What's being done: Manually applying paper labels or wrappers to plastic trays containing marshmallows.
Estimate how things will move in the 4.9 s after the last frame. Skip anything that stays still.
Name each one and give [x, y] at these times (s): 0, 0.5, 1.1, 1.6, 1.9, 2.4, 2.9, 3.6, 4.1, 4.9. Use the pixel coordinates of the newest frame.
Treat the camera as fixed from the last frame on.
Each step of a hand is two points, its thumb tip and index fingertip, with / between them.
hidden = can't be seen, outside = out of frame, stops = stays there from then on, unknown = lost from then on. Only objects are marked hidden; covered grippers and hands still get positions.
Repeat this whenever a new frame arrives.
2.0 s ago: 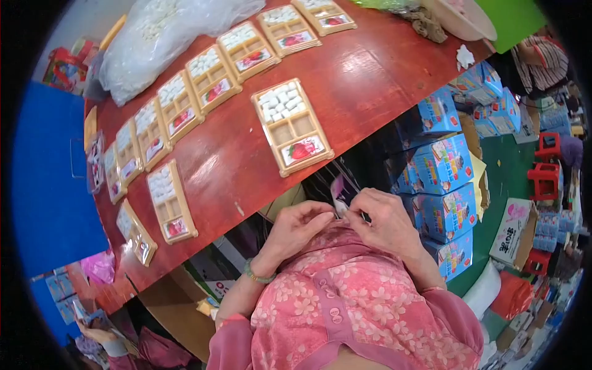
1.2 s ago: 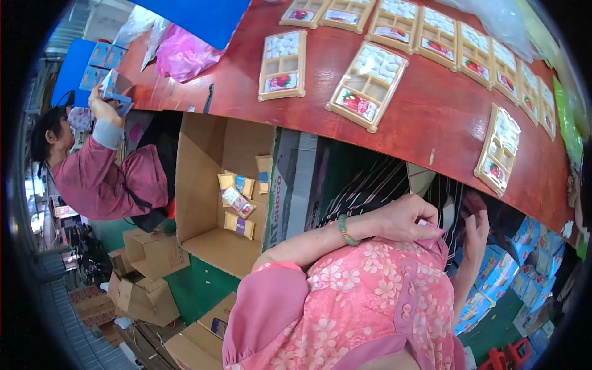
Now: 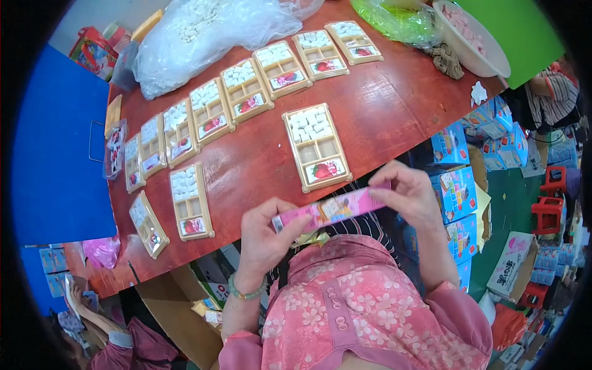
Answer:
beige marshmallow tray: [316, 147] [316, 147] [316, 147] [316, 147] [316, 147] [316, 149] [320, 155] [329, 179] [328, 177] [317, 184]
pink label strip: [331, 209] [318, 149] [318, 148] [321, 150] [322, 150] [323, 150] [327, 158] [329, 190] [326, 190] [302, 193]
left hand: [306, 217]/[300, 218] [293, 152]/[285, 157] [296, 150]/[288, 158] [300, 153]/[289, 160] [298, 153]/[287, 161] [300, 157]/[288, 167] [300, 161]/[287, 168] [310, 175]/[289, 165] [310, 174]/[291, 163] [290, 177]/[278, 167]
right hand: [373, 196]/[373, 187] [350, 137]/[350, 130] [351, 139]/[350, 132] [352, 139]/[351, 133] [349, 138]/[350, 130] [357, 136]/[355, 129] [361, 145]/[360, 139] [358, 211]/[357, 197] [343, 211]/[335, 197] [321, 211]/[315, 208]

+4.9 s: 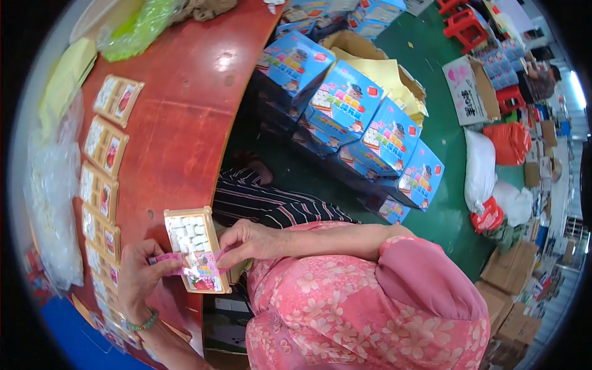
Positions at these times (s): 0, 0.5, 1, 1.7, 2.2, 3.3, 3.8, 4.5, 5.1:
beige marshmallow tray: [197, 251] [205, 269] [235, 289] [239, 284] [235, 290] [230, 288] [242, 264] [256, 365] [276, 343]
pink label strip: [196, 265] [205, 279] [243, 302] [251, 296] [246, 299] [254, 305] [259, 343] [263, 366] [281, 345]
beige marshmallow tray: [160, 326] [160, 326] [160, 326] [160, 326] [160, 326] [160, 326] [160, 326] [160, 326] [168, 307]
left hand: [178, 263]/[165, 267] [187, 283]/[177, 281] [229, 312]/[213, 319] [242, 310]/[234, 321] [243, 312]/[237, 317] [224, 308]/[182, 265] [241, 296]/[232, 292] [261, 369]/[262, 368] [277, 354]/[278, 355]
right hand: [221, 265]/[218, 263] [239, 287]/[224, 279] [266, 294]/[247, 294] [269, 277]/[249, 254] [250, 295]/[254, 287] [248, 297]/[228, 290] [253, 277]/[242, 274] [208, 354]/[177, 352] [203, 320]/[176, 320]

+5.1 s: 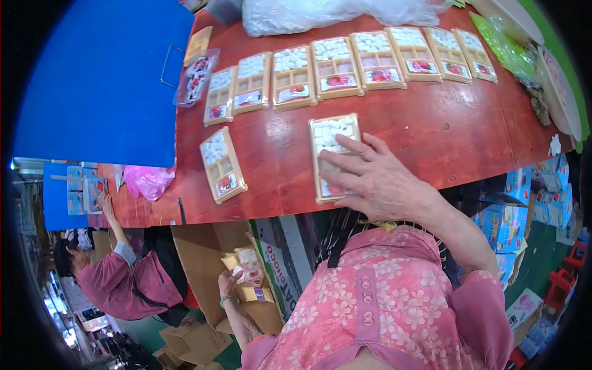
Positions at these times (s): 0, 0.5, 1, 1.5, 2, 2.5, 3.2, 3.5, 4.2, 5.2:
beige marshmallow tray: [337, 158] [404, 138] stops
yellow label strip: hidden hidden hidden [351, 217] [351, 223] [355, 231] [359, 229] [360, 231] [359, 234] [460, 209]
pale yellow label backing sheets: [385, 207] [385, 207] [390, 210] [377, 218] [375, 224] [377, 227] [379, 227] [381, 229] [378, 235] [390, 211]
left hand: [239, 272]/[237, 273] [303, 242]/[306, 237] [363, 203]/[358, 189] [357, 229]/[362, 225] [351, 232]/[357, 230] [355, 241]/[360, 239] [368, 239]/[373, 237] [368, 240]/[372, 237] [364, 244]/[368, 241] [379, 247]/[375, 258]
right hand: [344, 205]/[328, 173] [414, 180]/[405, 157] [408, 219]/[408, 212] [375, 235]/[379, 200] [373, 240]/[374, 210] [378, 242]/[376, 221] [382, 236]/[378, 226] [383, 234]/[380, 226] [373, 230]/[369, 227] [472, 222]/[472, 225]

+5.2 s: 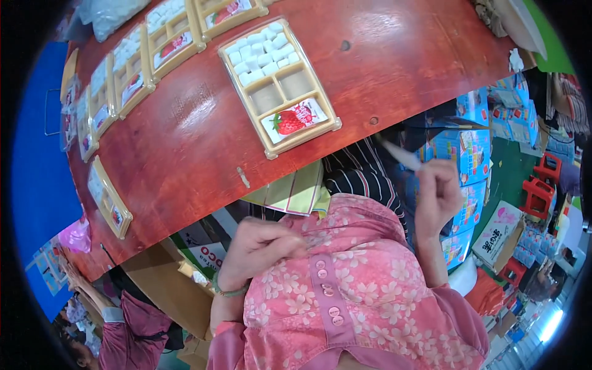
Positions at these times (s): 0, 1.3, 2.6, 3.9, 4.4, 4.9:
beige marshmallow tray: [278, 87] [278, 87] [278, 87] [278, 87] [274, 88] [285, 107]
yellow label strip: [401, 154] [336, 219] [286, 88] [292, 88] [284, 86] [297, 107]
left hand: [296, 238]/[299, 247] [301, 247]/[296, 245] [242, 105]/[243, 114] [255, 105]/[234, 123] [258, 102]/[233, 125] [263, 119]/[237, 141]
right hand: [422, 170]/[424, 174] [381, 205]/[375, 182] [336, 70]/[332, 65] [333, 71]/[338, 61] [303, 142]/[294, 67] [305, 182]/[299, 96]

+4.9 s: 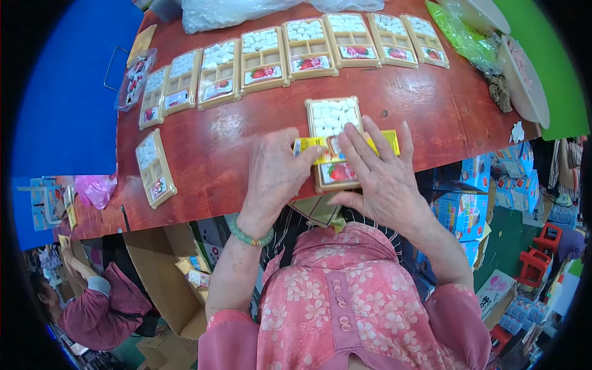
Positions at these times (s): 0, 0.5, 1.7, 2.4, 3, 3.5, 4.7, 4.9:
beige marshmallow tray: [337, 144] [332, 180] [324, 203] [332, 214] [363, 230] [364, 234] [316, 204] [246, 250]
yellow label strip: [344, 147] [339, 186] [328, 225] [334, 234] [322, 249] [338, 265] hidden hidden
left hand: [318, 149]/[294, 159] [315, 197]/[293, 209] [314, 229]/[304, 235] [323, 242]/[307, 245] [326, 258]/[323, 244] [337, 263]/[337, 235] [301, 243]/[297, 225] [232, 274]/[227, 258]
right hand: [336, 202]/[348, 140] [361, 211]/[342, 179] [361, 222]/[367, 205] [356, 223]/[344, 217] [363, 238]/[347, 227] [352, 243]/[344, 244] [310, 232]/[306, 213] [295, 267]/[282, 242]

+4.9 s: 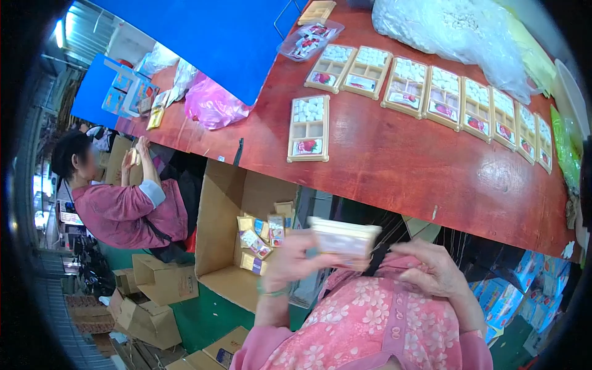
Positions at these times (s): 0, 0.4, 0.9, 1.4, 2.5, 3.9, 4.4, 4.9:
beige marshmallow tray: [342, 242] [244, 249] [250, 236] stops
beige marshmallow tray: [309, 129] [309, 129] [307, 124] [363, 159] [457, 184] stops
pale yellow label backing sheets: [421, 229] [421, 229] [421, 229] [421, 229] [401, 236] [406, 243] [407, 246] [405, 254]
left hand: [336, 257]/[339, 242] [238, 252]/[226, 243] [329, 145]/[296, 115] [375, 182]/[355, 148] [378, 213]/[374, 200] [379, 234]/[383, 229] [388, 236]/[392, 231] [388, 248]/[390, 246]
right hand: [401, 275]/[398, 250] [433, 277]/[442, 257] [435, 280]/[446, 264] [437, 276]/[447, 263] [405, 255]/[407, 241] [416, 243]/[412, 237] [404, 240]/[405, 227] [404, 253]/[403, 242]

